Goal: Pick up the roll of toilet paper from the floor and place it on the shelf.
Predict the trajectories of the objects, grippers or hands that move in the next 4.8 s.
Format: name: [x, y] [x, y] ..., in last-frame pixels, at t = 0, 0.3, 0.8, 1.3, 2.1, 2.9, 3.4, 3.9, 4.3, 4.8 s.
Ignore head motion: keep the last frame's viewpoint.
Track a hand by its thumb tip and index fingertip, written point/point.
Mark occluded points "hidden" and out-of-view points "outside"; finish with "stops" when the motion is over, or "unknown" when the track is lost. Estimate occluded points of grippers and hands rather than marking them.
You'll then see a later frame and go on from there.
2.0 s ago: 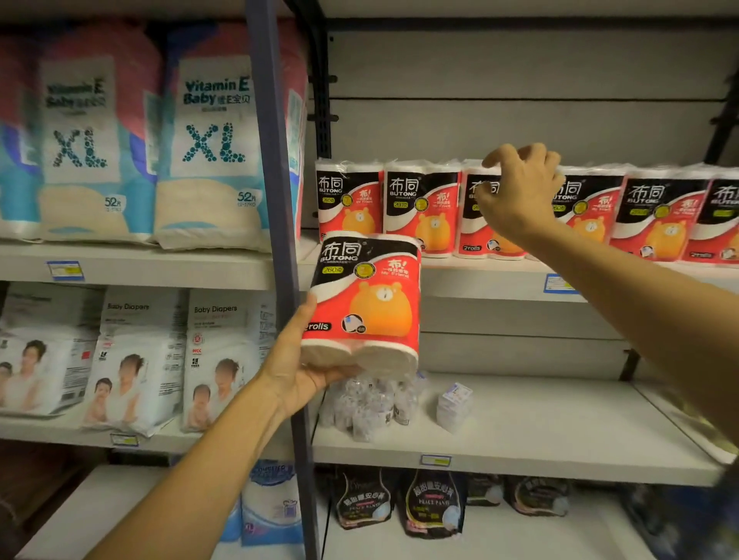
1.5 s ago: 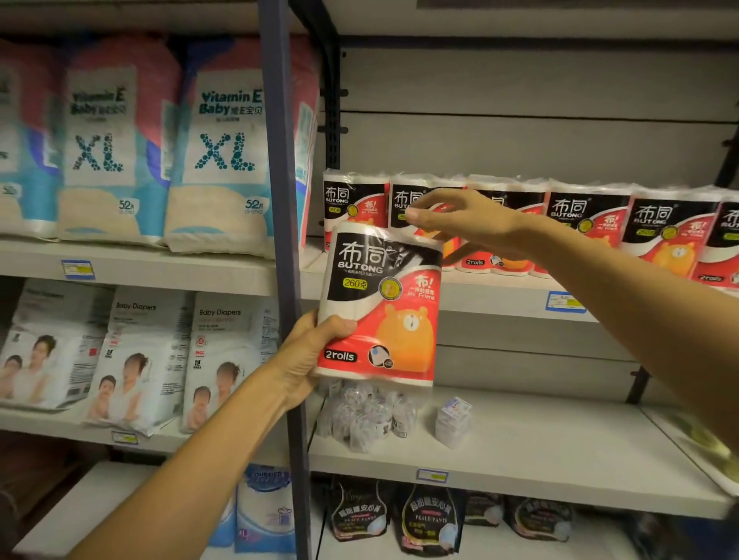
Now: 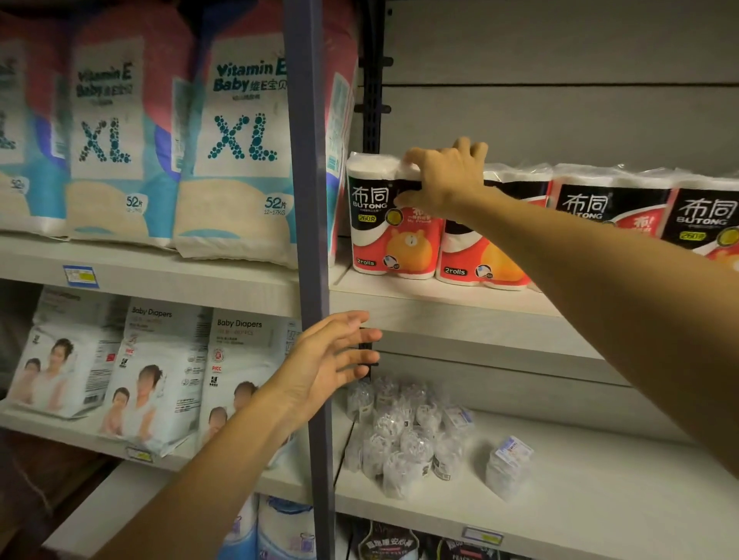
red and black toilet paper pack: hidden hidden hidden outside outside outside outside outside outside [368, 542]
left hand: [360, 326]/[372, 318] [370, 328]/[380, 322] [412, 317]/[420, 318] [379, 516]/[390, 522] outside outside outside outside outside outside/[206, 531]
right hand: [395, 192]/[407, 158] [400, 193]/[415, 171] [440, 211]/[437, 201] [433, 461]/[430, 458] outside outside outside outside outside [338, 477]/[369, 433]

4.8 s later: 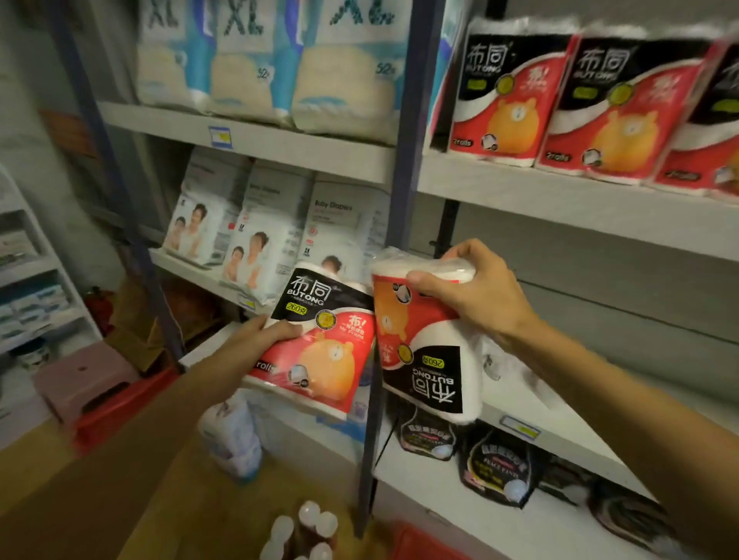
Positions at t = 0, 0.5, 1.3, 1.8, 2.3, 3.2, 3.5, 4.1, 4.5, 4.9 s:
red and black toilet paper pack: [314, 341] [419, 303] [622, 236] [637, 189] [616, 190] outside outside outside outside outside
red and black toilet paper pack: [425, 337] [611, 287] outside outside outside outside outside outside outside outside
left hand: [304, 332]/[300, 324] [415, 277]/[402, 277] [623, 206]/[598, 232] [625, 157]/[617, 183] [613, 156]/[597, 181] outside outside outside outside outside
right hand: [411, 274]/[441, 264] [619, 177]/[701, 188] outside outside outside outside outside outside outside outside

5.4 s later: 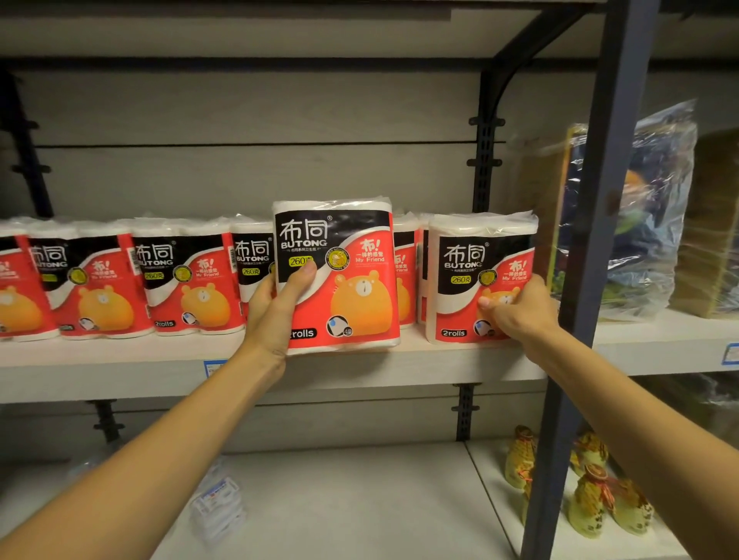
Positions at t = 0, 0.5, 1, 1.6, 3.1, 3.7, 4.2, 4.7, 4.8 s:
red and black toilet paper pack: [336, 275] [335, 273] [323, 263] [365, 281] hidden hidden hidden hidden hidden
left hand: [309, 265]/[308, 261] [317, 263]/[303, 258] [288, 248]/[278, 236] [245, 281]/[241, 269] outside outside outside outside outside
right hand: [477, 297]/[509, 281] [405, 230]/[436, 186] [341, 247]/[338, 195] [375, 263]/[368, 225] outside outside outside outside outside

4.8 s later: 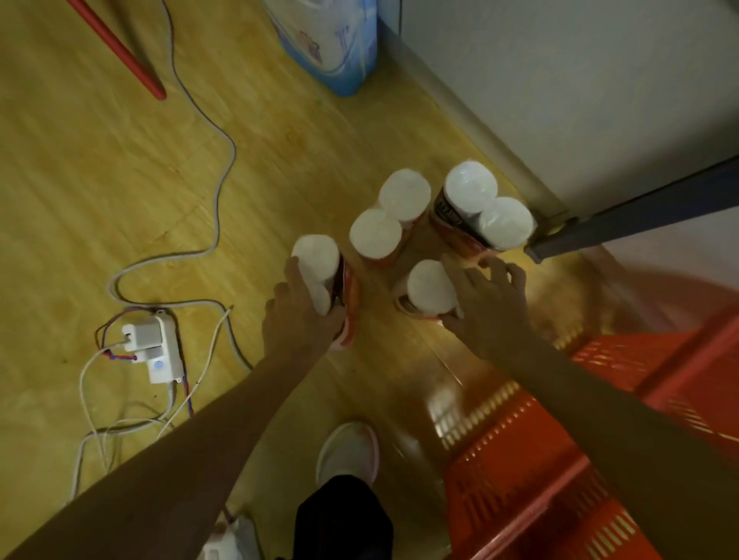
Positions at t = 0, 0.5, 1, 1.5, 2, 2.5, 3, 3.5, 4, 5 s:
red and black toilet paper pack: [324, 286] [281, 303] hidden hidden hidden hidden hidden hidden hidden hidden
red and black toilet paper pack: [441, 290] [511, 277] hidden hidden hidden hidden hidden hidden hidden hidden
left hand: [341, 306]/[292, 261] [263, 272]/[217, 186] unknown
right hand: [444, 326]/[452, 264] [534, 231]/[584, 102] unknown

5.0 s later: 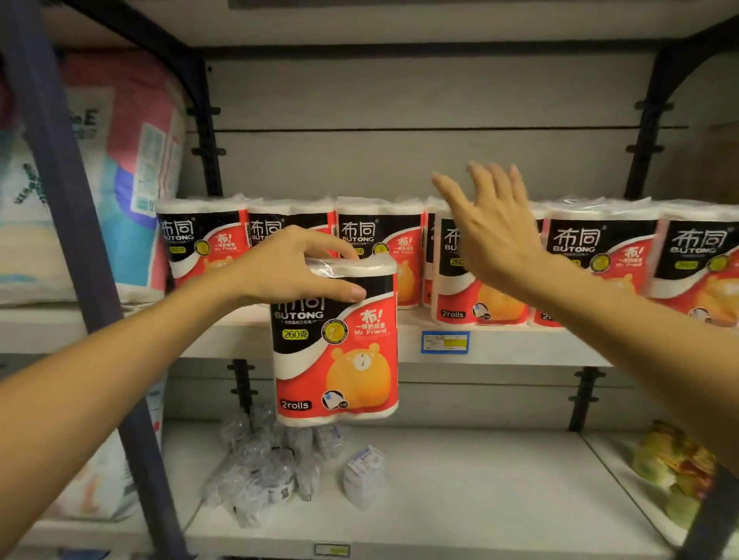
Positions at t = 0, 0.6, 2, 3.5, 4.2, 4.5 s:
red and black toilet paper pack: [335, 339] [331, 318] [388, 259] [399, 247] stops
left hand: [362, 292]/[364, 270] [333, 268]/[337, 225] [316, 269]/[319, 251] [119, 429]/[118, 426] outside outside
right hand: [468, 235]/[438, 172] [310, 304]/[318, 198] [386, 247]/[388, 201] [122, 437]/[144, 425] outside outside

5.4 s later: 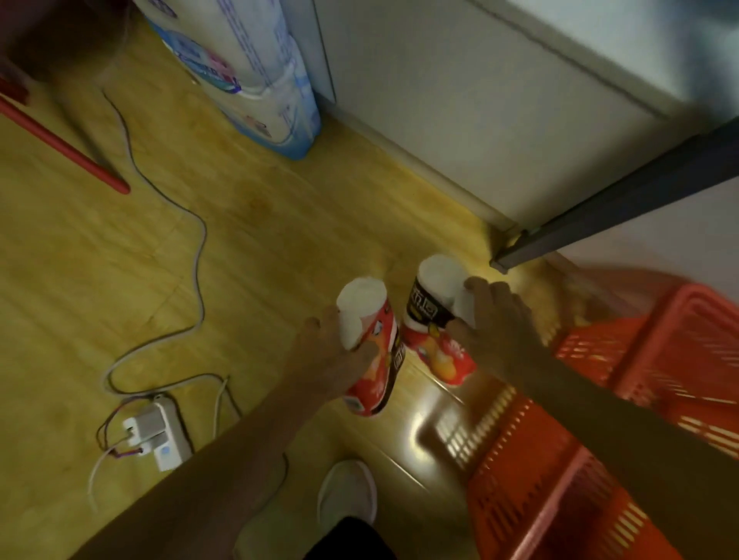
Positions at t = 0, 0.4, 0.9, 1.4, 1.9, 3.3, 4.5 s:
red and black toilet paper pack: [369, 344] [407, 395] hidden hidden hidden hidden hidden
red and black toilet paper pack: [442, 318] [598, 361] hidden hidden hidden hidden hidden
right hand: [443, 320]/[467, 283] [626, 275]/[628, 177] unknown

